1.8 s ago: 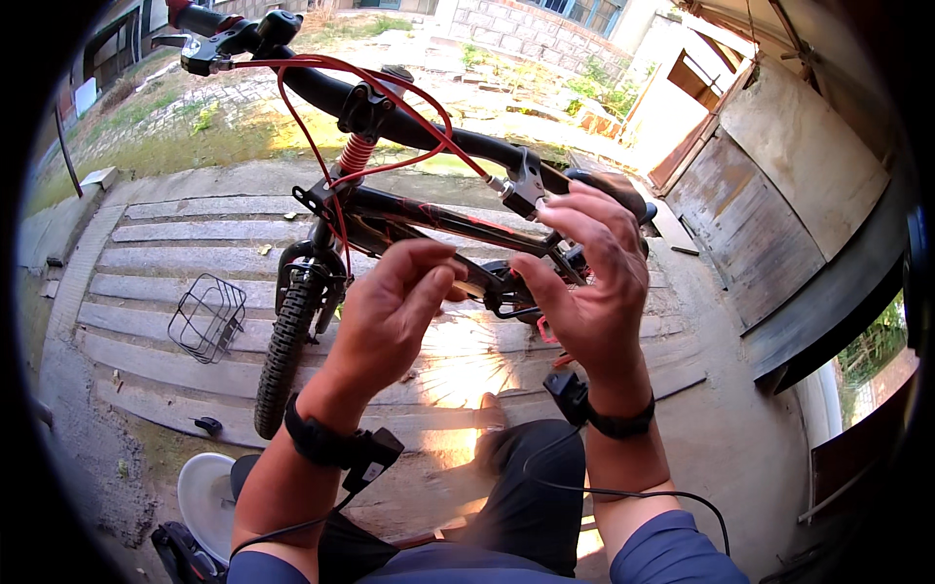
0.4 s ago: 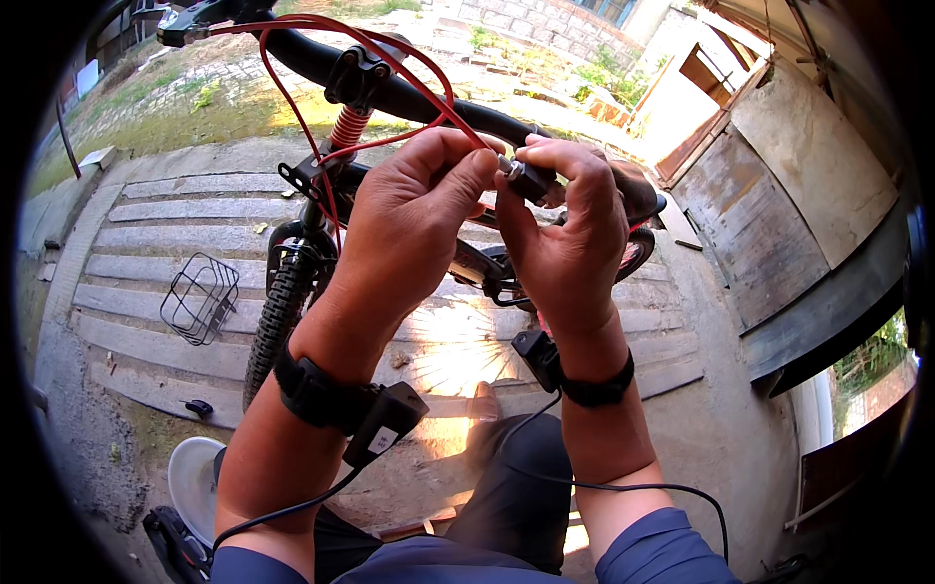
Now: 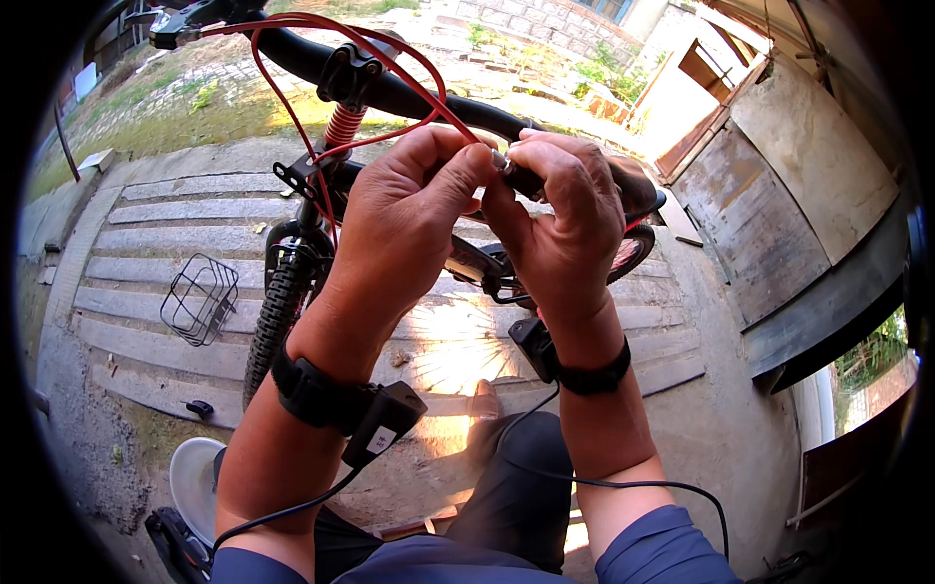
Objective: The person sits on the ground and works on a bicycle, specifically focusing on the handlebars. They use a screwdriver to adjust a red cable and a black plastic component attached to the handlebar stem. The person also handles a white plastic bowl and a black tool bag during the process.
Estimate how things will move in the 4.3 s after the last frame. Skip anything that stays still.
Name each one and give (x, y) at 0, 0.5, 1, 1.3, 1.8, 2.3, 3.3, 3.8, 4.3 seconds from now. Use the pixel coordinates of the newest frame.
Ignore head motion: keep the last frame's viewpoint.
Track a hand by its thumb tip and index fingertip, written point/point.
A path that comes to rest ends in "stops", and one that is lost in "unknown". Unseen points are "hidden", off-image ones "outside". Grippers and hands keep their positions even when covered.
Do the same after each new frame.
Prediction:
left hand: (480, 153)/(495, 153) (482, 153)/(493, 156) (494, 155)/(501, 154) (494, 156)/(502, 156) (496, 151)/(503, 163) (495, 145)/(506, 141) (501, 145)/(504, 158) (501, 147)/(510, 137) (501, 147)/(505, 150)

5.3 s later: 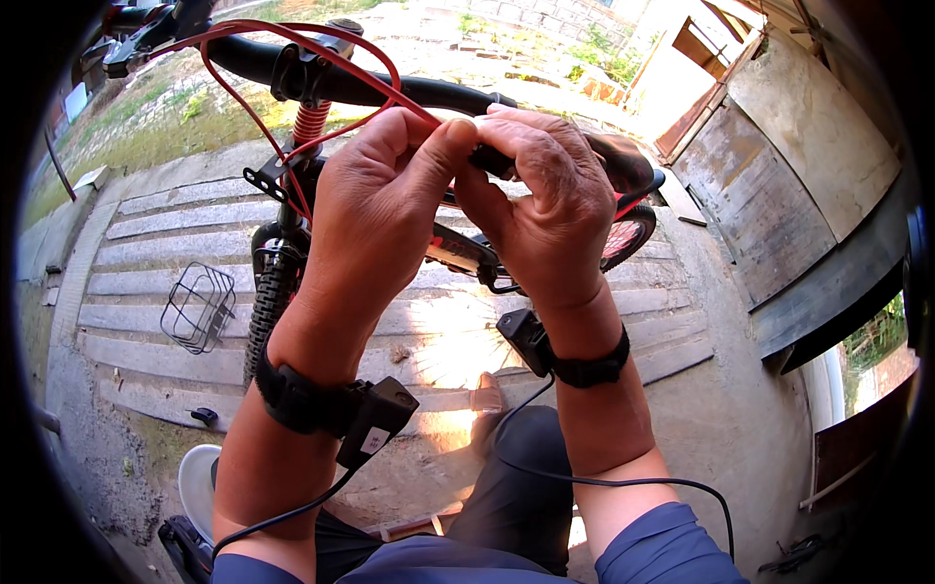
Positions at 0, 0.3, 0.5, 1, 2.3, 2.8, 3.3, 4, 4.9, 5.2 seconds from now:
red brake cable: (355, 72) (356, 74) (354, 73) (352, 76) (344, 76) (345, 77) (344, 76) (335, 69) stops
silver barrel adjuster: (475, 143) (470, 144) (467, 143) (464, 143) (462, 141) (464, 143) (461, 142) (460, 140) (451, 139) (452, 141)
left hand: (462, 133)/(465, 137) (459, 128)/(470, 131) (450, 128)/(460, 134) (452, 129)/(464, 125) (447, 127)/(460, 124) (449, 130)/(465, 123) (445, 125)/(455, 127) (426, 111)/(441, 113) (421, 107)/(435, 113) (419, 107)/(433, 116)
right hand: (464, 163)/(485, 128) (463, 165)/(479, 131) (463, 162)/(478, 126) (464, 164)/(480, 132) (506, 195)/(546, 127) (519, 156)/(544, 134) (507, 169)/(542, 134) (485, 194)/(494, 124) (456, 153)/(471, 140) (455, 155)/(470, 135)

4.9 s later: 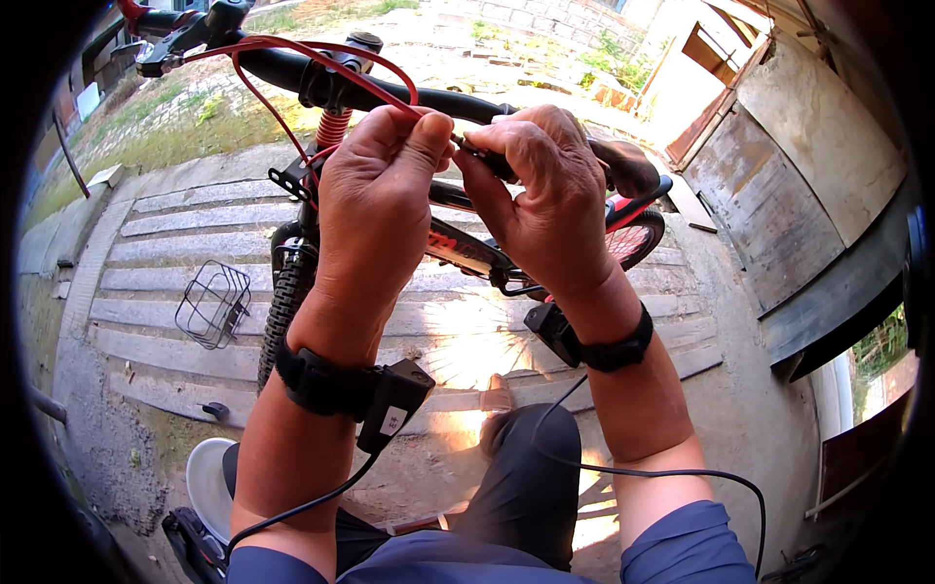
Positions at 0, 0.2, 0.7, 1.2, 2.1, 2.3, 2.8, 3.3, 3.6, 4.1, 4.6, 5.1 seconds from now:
left hand: (440, 116)/(452, 121) (437, 115)/(450, 123) (440, 120)/(454, 128) (454, 126)/(459, 153) (469, 137)/(478, 144) (471, 136)/(477, 139) (465, 140)/(474, 141) (468, 137)/(474, 138) (471, 135)/(473, 138) (467, 135)/(475, 145) (467, 138)/(481, 136) (466, 136)/(470, 139)
right hand: (471, 157)/(484, 146) (469, 159)/(483, 141) (491, 177)/(480, 139) (490, 174)/(495, 142) (470, 163)/(494, 141) (470, 166)/(493, 140) (471, 163)/(491, 140) (473, 167)/(495, 142) stops

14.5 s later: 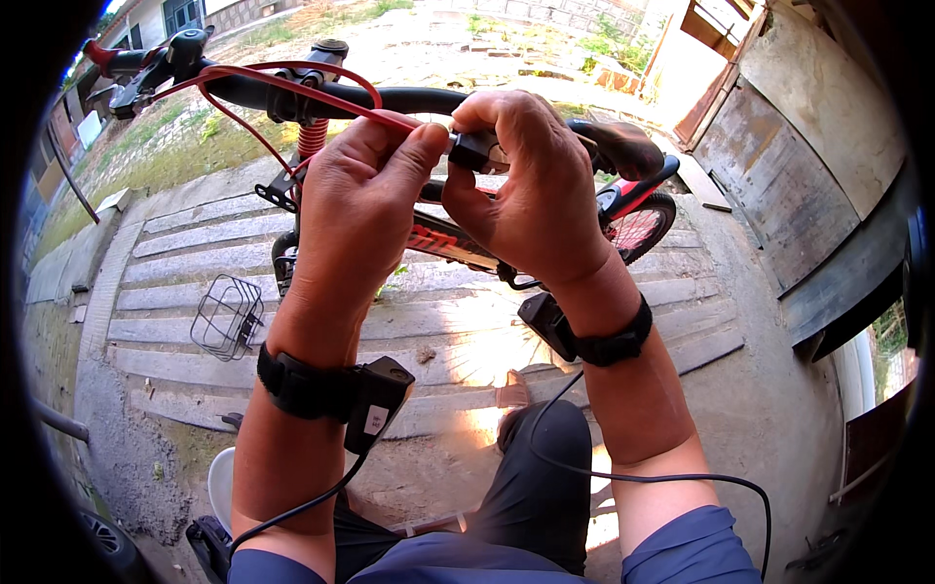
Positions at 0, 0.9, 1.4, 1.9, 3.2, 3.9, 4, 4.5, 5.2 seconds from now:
silver barrel adjuster: (450, 143) (439, 143) (428, 138) (435, 143) (444, 144) stops
left hand: (437, 130)/(444, 131) (405, 112)/(416, 125) (398, 109)/(411, 125) (389, 108)/(403, 123) (394, 115)/(404, 134) (401, 113)/(408, 135) stops
right hand: (464, 169)/(468, 121) (446, 166)/(461, 127) (436, 150)/(444, 136) (440, 155)/(451, 138) (447, 154)/(451, 137) (450, 158)/(455, 135) (451, 159)/(455, 134) (453, 159)/(459, 133) (453, 163)/(460, 127)

